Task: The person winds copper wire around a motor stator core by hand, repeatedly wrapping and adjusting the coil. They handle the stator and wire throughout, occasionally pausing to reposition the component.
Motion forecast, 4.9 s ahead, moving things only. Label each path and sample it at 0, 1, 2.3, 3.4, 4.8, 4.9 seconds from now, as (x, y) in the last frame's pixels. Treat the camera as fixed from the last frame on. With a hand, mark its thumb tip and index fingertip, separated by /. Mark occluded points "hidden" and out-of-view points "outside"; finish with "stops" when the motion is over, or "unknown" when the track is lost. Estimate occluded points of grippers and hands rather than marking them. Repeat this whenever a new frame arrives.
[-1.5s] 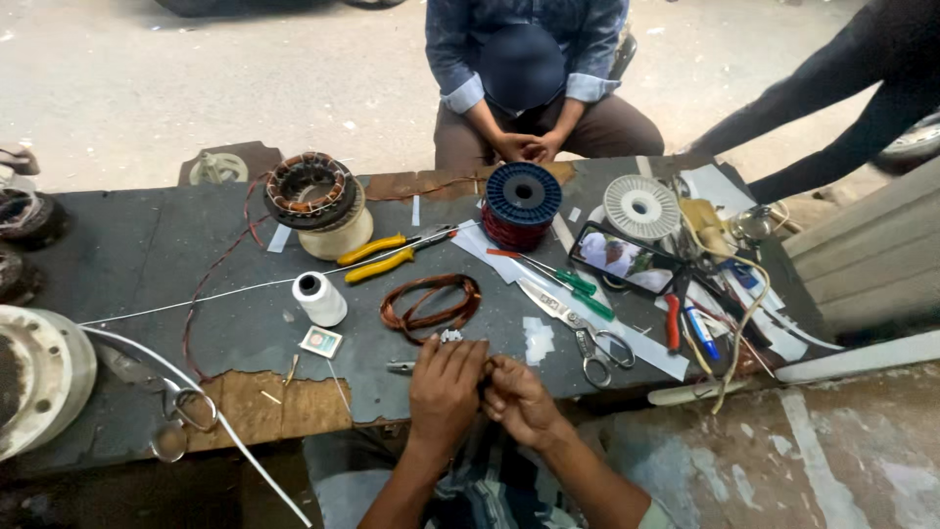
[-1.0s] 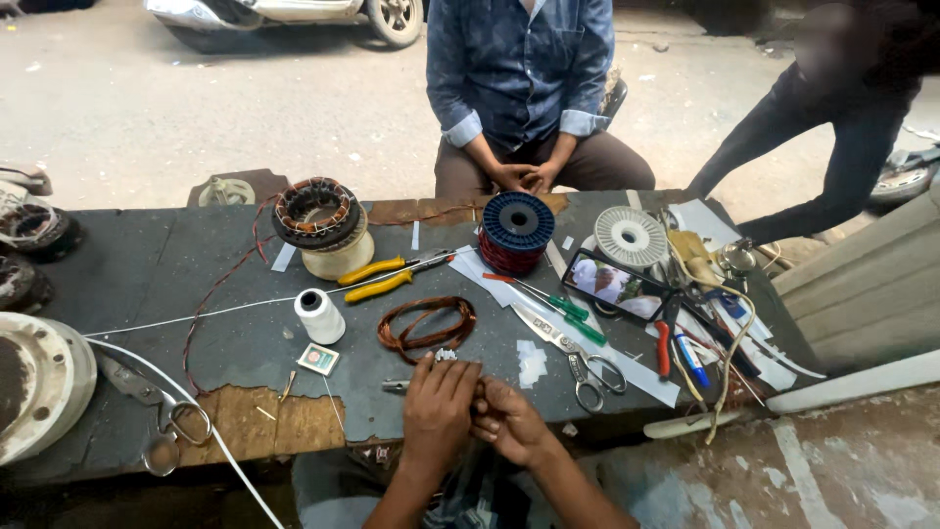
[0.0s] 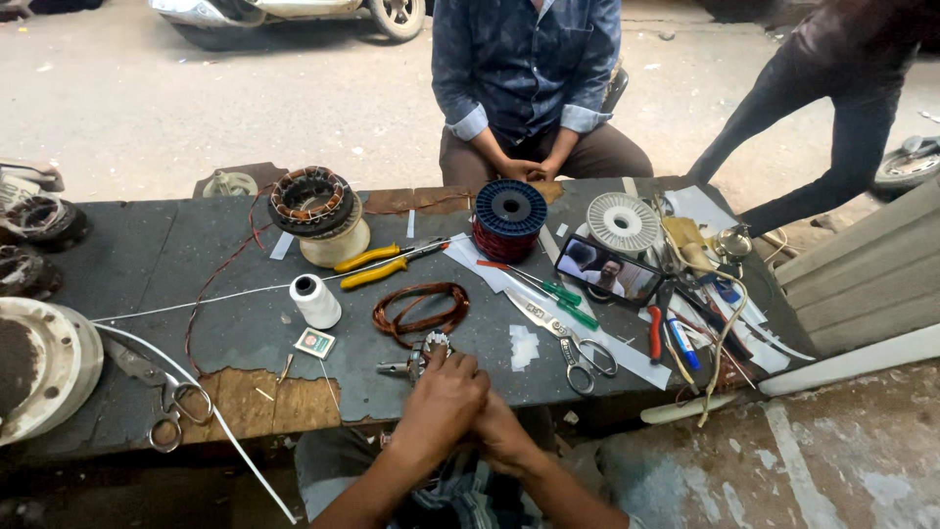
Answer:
left hand: (471, 391)/(473, 383) (427, 394)/(428, 389) (423, 391)/(429, 373) (396, 423)/(383, 391) (467, 433)/(471, 421) (467, 435)/(471, 417)
right hand: (452, 413)/(449, 383) (464, 375)/(456, 363) (464, 383)/(457, 369) (555, 360)/(547, 349) (486, 441)/(481, 423) (482, 435)/(480, 418)

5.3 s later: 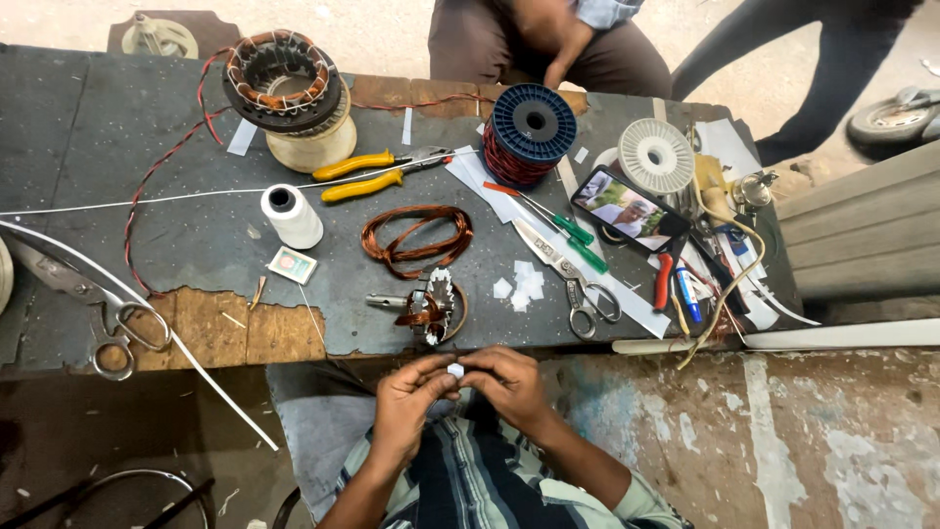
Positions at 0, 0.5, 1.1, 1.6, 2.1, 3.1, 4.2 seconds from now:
small motor stator with shaft and copper windings: (433, 307) (433, 307) (412, 315) (421, 314) (416, 313) (431, 317) (438, 323)
small white insulation paper piece: (455, 370) (458, 350) hidden hidden hidden hidden hidden
left hand: (448, 378)/(453, 358) (442, 360)/(435, 345) (411, 320)/(412, 306) (417, 322)/(421, 310) (418, 333)/(417, 313) (417, 307)/(417, 291) outside/(640, 461)
right hand: (466, 377)/(465, 360) (474, 353)/(471, 349) (444, 326)/(442, 319) (447, 322)/(455, 312) (447, 319)/(446, 307) (450, 307)/(452, 297) (587, 148)/(555, 174)

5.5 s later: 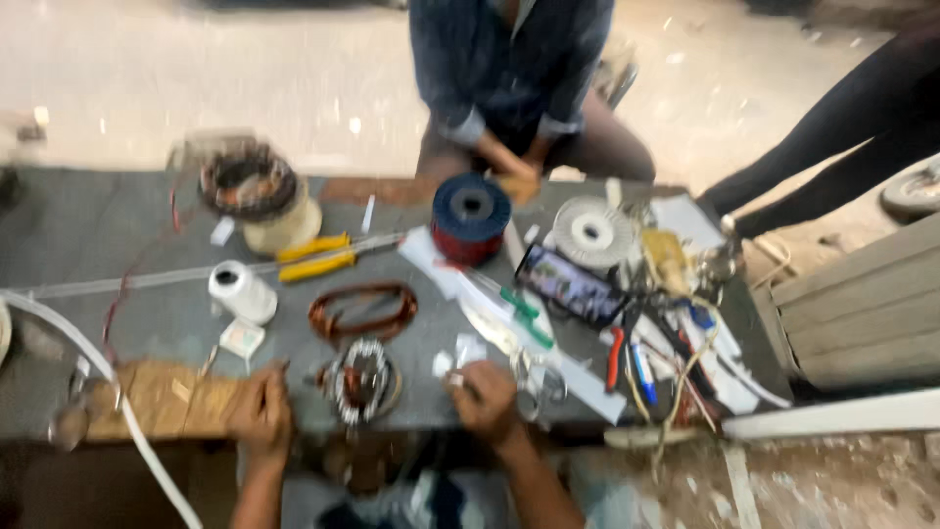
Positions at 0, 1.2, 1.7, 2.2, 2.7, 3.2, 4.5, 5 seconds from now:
left hand: (274, 362)/(277, 358) outside (419, 490)/(428, 433) outside/(505, 511) outside/(280, 409) outside/(273, 486) outside/(235, 500) outside/(244, 445)
right hand: (449, 376)/(454, 374) (417, 395)/(425, 368) (455, 399)/(469, 378) outside (530, 470)/(542, 385) outside outside outside/(648, 497)

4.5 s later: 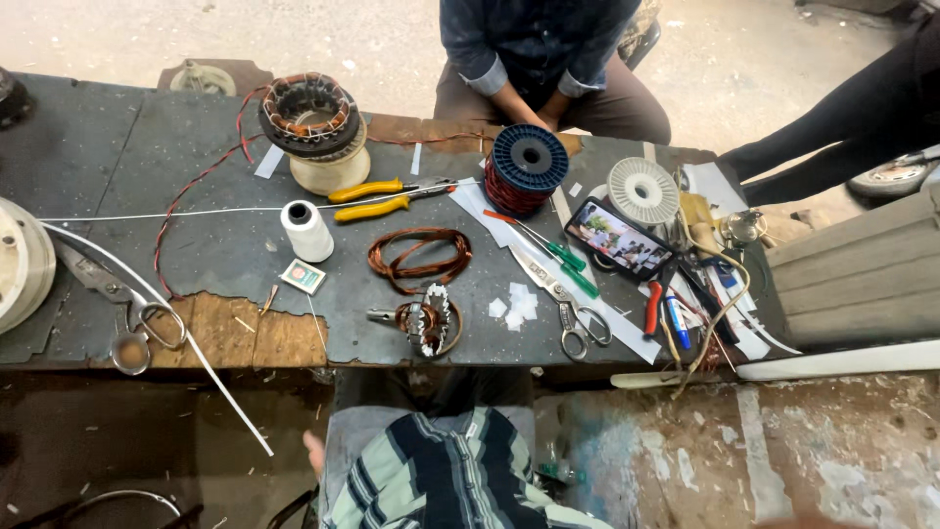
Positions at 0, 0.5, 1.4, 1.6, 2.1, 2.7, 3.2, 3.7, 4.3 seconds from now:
small white insulation paper piece: hidden hidden hidden hidden hidden (518, 308) (513, 351) (485, 365) (449, 384)
left hand: (269, 513)/(318, 419) (301, 483)/(326, 367) (385, 322)/(368, 285) (372, 311)/(364, 300) (379, 317)/(371, 306) (382, 316)/(374, 302) (382, 316)/(374, 304) (375, 326)/(371, 317) (440, 384)/(444, 367)
right hand: outside/(738, 482) (729, 493)/(704, 427) (474, 355)/(476, 337) (467, 355)/(470, 346) (545, 320)/(546, 313) (490, 341)/(503, 304) (512, 360)/(517, 352) (487, 349)/(489, 344) (458, 395)/(455, 371)

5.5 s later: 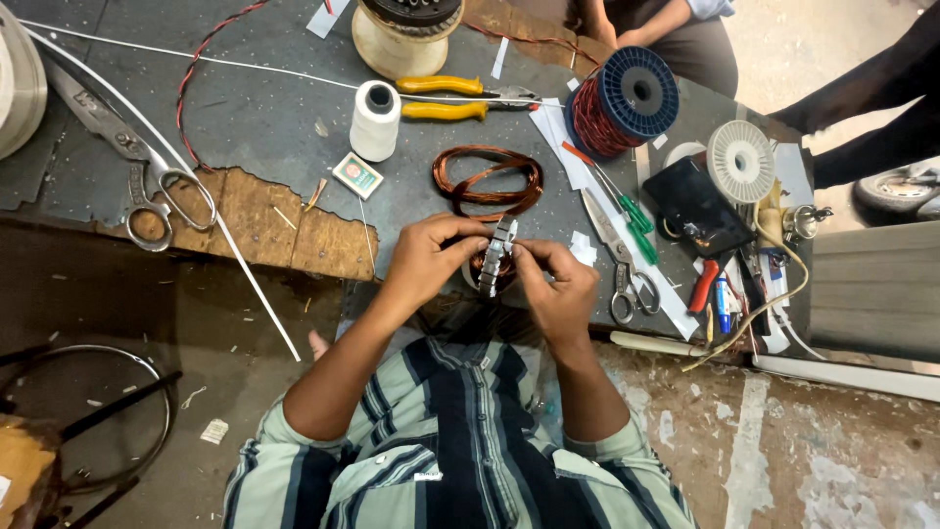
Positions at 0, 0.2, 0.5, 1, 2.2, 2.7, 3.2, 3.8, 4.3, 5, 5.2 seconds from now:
small white insulation paper piece: (511, 247) (533, 244) (521, 235) (513, 241) hidden hidden hidden hidden hidden hidden hidden
small white insulation paper piece: hidden hidden hidden hidden hidden hidden hidden hidden (572, 254) (509, 301) (488, 316)
left hand: (480, 243)/(485, 228) (478, 245)/(484, 230) (479, 244)/(482, 227) (478, 244)/(480, 231) (471, 245)/(482, 221) (475, 245)/(480, 232) (463, 255)/(484, 234) (467, 259)/(484, 239) (404, 262)/(403, 233) (484, 328)/(487, 301) (478, 321)/(487, 310)
right hand: (521, 249)/(523, 243) (544, 246)/(543, 240) (532, 246)/(529, 229) (526, 252)/(524, 237) (507, 255)/(513, 243) (511, 253)/(510, 247) (507, 264)/(511, 247) (508, 256)/(515, 259) (580, 266)/(582, 249) (519, 307)/(518, 302) (494, 320)/(493, 312)

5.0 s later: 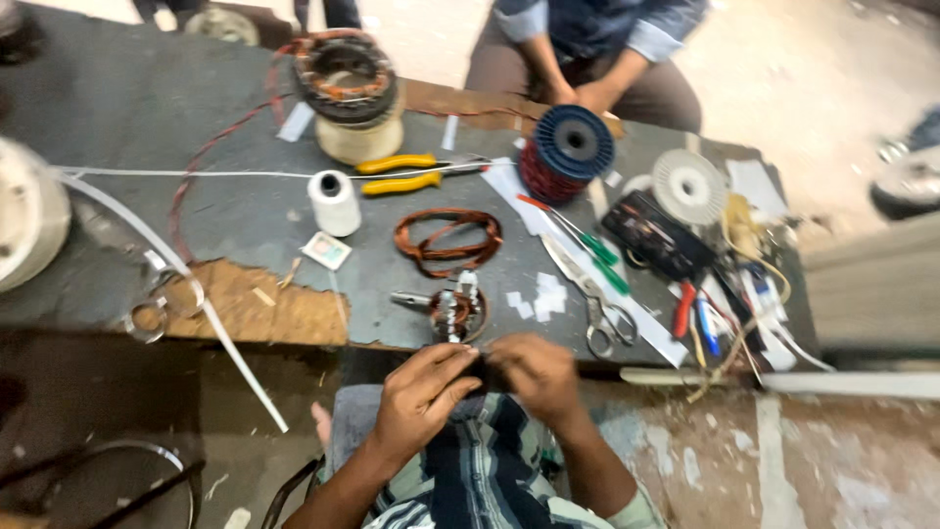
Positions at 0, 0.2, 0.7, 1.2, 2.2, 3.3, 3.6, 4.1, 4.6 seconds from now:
small motor stator with shaft and copper windings: (457, 309) (457, 309) (457, 309) (473, 320) stops
small white insulation paper piece: (492, 353) (473, 371) (468, 377) (495, 314) hidden hidden hidden hidden hidden
left hand: (467, 383)/(464, 357) (463, 377)/(468, 365) (452, 386)/(455, 377) (461, 334)/(452, 299) (461, 327)/(458, 296) (436, 322)/(444, 315) (435, 322)/(447, 317) (452, 315)/(451, 280) (436, 310)/(438, 277)
right hand: (503, 357)/(501, 353) (483, 374)/(480, 366) (479, 385)/(474, 370) (510, 316)/(510, 306) (491, 320)/(485, 305) (496, 322)/(477, 313) (492, 336)/(489, 320) (482, 327)/(487, 288) (494, 323)/(495, 292)

